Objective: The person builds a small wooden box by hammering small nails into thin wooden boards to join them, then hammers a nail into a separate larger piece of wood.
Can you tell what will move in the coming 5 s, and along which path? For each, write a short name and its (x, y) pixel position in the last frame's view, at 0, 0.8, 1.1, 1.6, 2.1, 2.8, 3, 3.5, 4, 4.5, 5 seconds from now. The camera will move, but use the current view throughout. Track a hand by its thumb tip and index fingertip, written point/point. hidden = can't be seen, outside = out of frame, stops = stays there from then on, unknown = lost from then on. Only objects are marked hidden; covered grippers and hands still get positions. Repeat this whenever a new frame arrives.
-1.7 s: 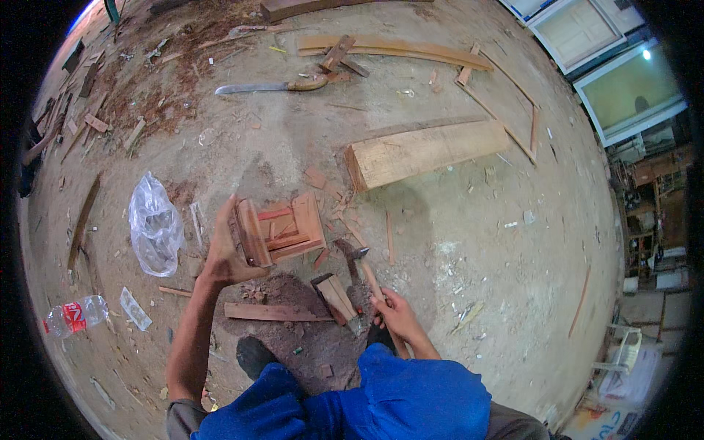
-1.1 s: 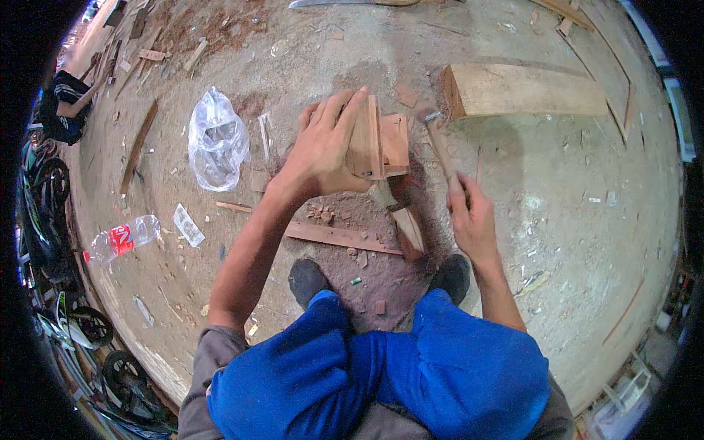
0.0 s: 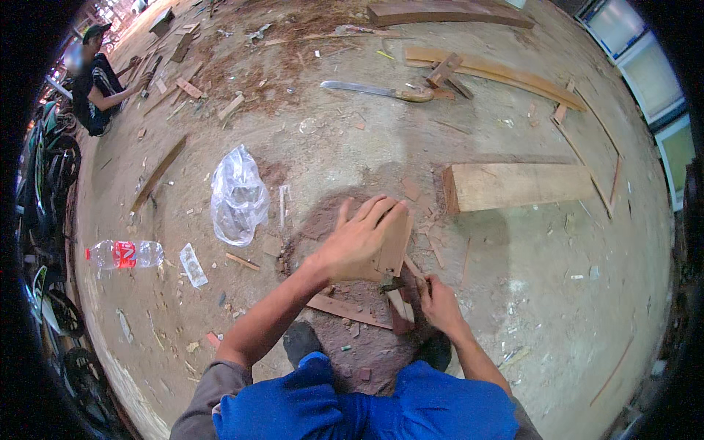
small reddish wooden box: (387, 244) (372, 234) (372, 233) (340, 231) (341, 233) (346, 235) (344, 237) (347, 236) stops
hammer with wooden handle: (416, 275) (428, 247) (453, 233) (432, 228) stops
left hand: (386, 268)/(401, 204) (352, 248)/(365, 195) (345, 258)/(358, 194) (309, 261)/(307, 202) (345, 250)/(308, 202) (348, 247)/(316, 201) (346, 247)/(315, 200) (347, 248)/(319, 199) stops
right hand: (428, 279)/(428, 279) (433, 255)/(437, 251) (451, 244)/(455, 240) (401, 231)/(402, 222) (386, 213)/(386, 210) (385, 216)/(386, 217) (385, 218)/(387, 218) (385, 224)/(388, 217) (387, 225)/(391, 214) (393, 226)/(394, 222) (391, 229)/(392, 222)

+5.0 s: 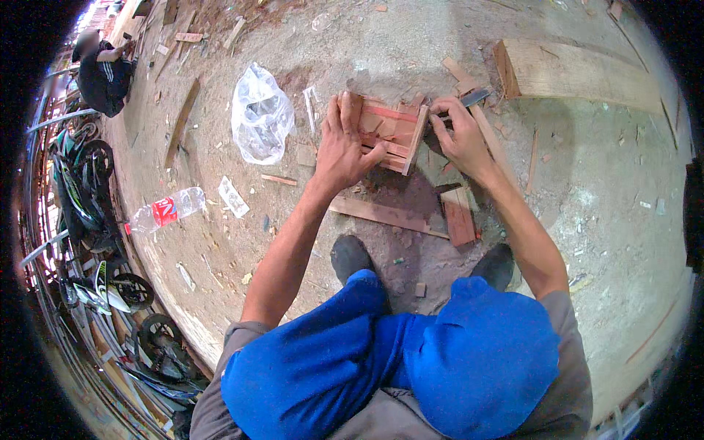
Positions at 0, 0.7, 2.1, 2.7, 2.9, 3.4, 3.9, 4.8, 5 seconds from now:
small reddish wooden box: (389, 134) (371, 133) (418, 120) (426, 145) (420, 145) (418, 130) (410, 119) (404, 122) (407, 132)
hammer with wooden handle: (495, 148) (495, 148) (521, 157) (516, 172) (501, 179) (496, 194) (485, 188) (516, 159) (547, 185)
left hand: (387, 144)/(348, 93) (373, 147)/(339, 98) (397, 152)/(405, 104) (402, 170)/(422, 132) (401, 176)/(421, 131) (403, 165)/(411, 112) (403, 155)/(404, 100) (388, 127)/(379, 87) (357, 115)/(360, 98)
right hand: (438, 118)/(438, 109) (426, 123)/(426, 108) (524, 182)/(529, 175) (513, 203)/(512, 186) (494, 210)/(496, 188) (490, 237)/(499, 209) (492, 227)/(493, 196) (511, 181)/(522, 161) (479, 153)/(482, 137)

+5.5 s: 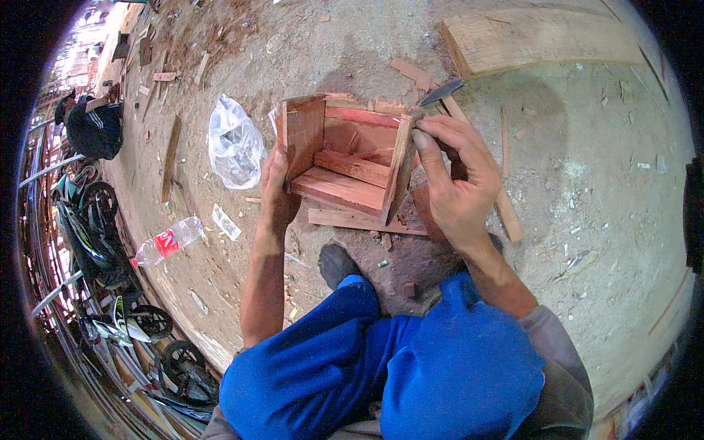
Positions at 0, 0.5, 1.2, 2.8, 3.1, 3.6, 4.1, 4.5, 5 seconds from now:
small reddish wooden box: (347, 157) (352, 157) (363, 156) (361, 162) (362, 168) (379, 179) stops
left hand: (274, 152)/(301, 133) (278, 155)/(297, 128) (294, 160)/(300, 134) (308, 168)/(296, 129) (298, 160)/(298, 131) (331, 164)/(339, 162) (330, 163)/(342, 169) stops
right hand: (423, 141)/(427, 123) (441, 137)/(446, 128) (448, 138)/(440, 132) (449, 148)/(440, 144) (445, 151)/(435, 149) (437, 156)/(442, 153) (435, 153)/(444, 145) (432, 156)/(441, 150) (440, 155)/(439, 144)

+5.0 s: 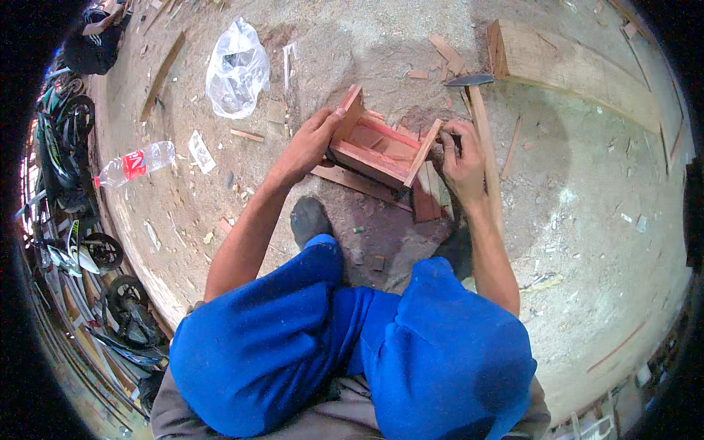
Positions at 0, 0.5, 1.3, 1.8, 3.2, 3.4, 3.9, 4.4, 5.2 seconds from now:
small reddish wooden box: (380, 144) (380, 143) (366, 154) (361, 152) (372, 149) (368, 152) (368, 151) (366, 148) (354, 134)
left hand: (342, 110)/(345, 119) (339, 110)/(343, 120) (412, 132)/(414, 121) (412, 136)/(411, 144) (428, 129)/(421, 137) (426, 132)/(424, 138) (425, 143)/(424, 149) (428, 148)/(424, 143) (409, 139)/(407, 131)
right hand: (448, 136)/(451, 126) (443, 139)/(440, 137) (429, 150)/(434, 134) (426, 150)/(431, 139) (429, 148)/(434, 146) (428, 152)/(432, 153) (435, 155)/(438, 163) (425, 154)/(437, 157) (421, 150)/(419, 140)

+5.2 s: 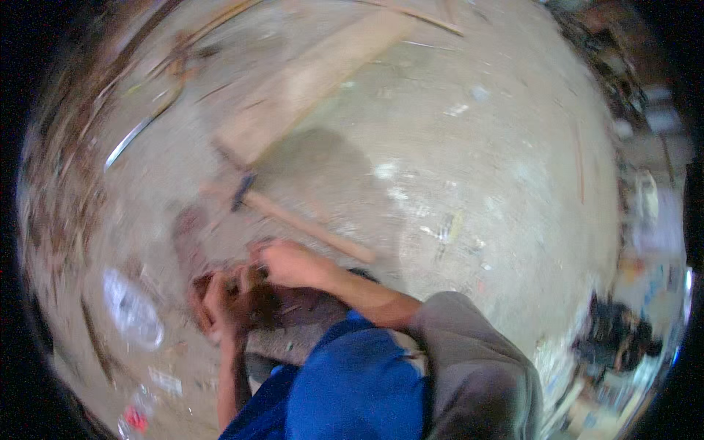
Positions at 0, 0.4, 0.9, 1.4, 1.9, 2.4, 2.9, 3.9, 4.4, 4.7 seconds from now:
small reddish wooden box: (225, 297) (263, 301) (234, 301) stops
hammer with wooden handle: (303, 222) (303, 222) (309, 232) (287, 221) (355, 216) (331, 162) (297, 170) (292, 177) (262, 169) (321, 162)
small metal nail: hidden hidden hidden (269, 96) (268, 118) (262, 109) hidden hidden hidden (259, 105)
left hand: (246, 276)/(241, 271) (250, 277)/(246, 264) (279, 198)/(277, 190) (260, 123)/(263, 116) (265, 130)/(269, 123) (262, 130)/(252, 112) (243, 120)/(237, 112) (242, 115)/(234, 106) (220, 127)/(213, 118) (266, 119)/(251, 107)
right hand: (266, 269)/(260, 262) (283, 277)/(275, 270) (297, 237)/(295, 218) (326, 249)/(333, 231) (387, 262)/(394, 239) (346, 212)/(356, 186) (306, 213)/(309, 210) (292, 194)/(307, 196) (268, 197)/(282, 200) (308, 191)/(320, 197)

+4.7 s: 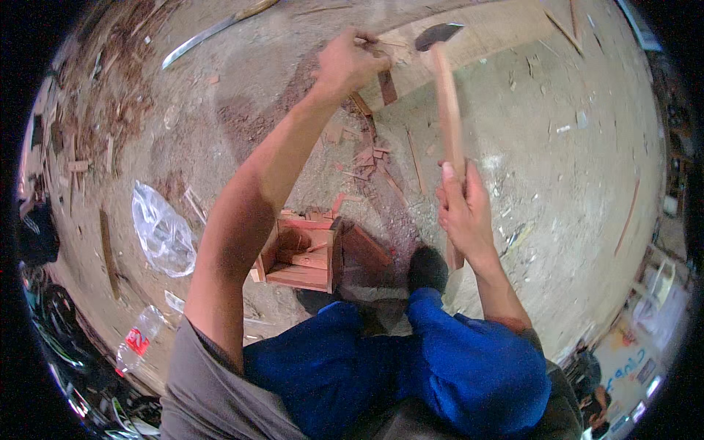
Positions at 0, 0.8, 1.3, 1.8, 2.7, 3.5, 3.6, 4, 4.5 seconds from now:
hammer with wooden handle: (451, 137) (458, 127) (457, 138) (463, 127) (470, 123) (472, 125) (454, 140) (448, 145) (455, 132)
right hand: (443, 170)/(441, 174) (450, 165)/(450, 171) (446, 166)/(447, 173) (453, 165)/(453, 168) (459, 159)/(452, 157) (460, 163)/(459, 171) (451, 170)/(450, 178) (443, 170)/(447, 177) (448, 162)/(447, 168)

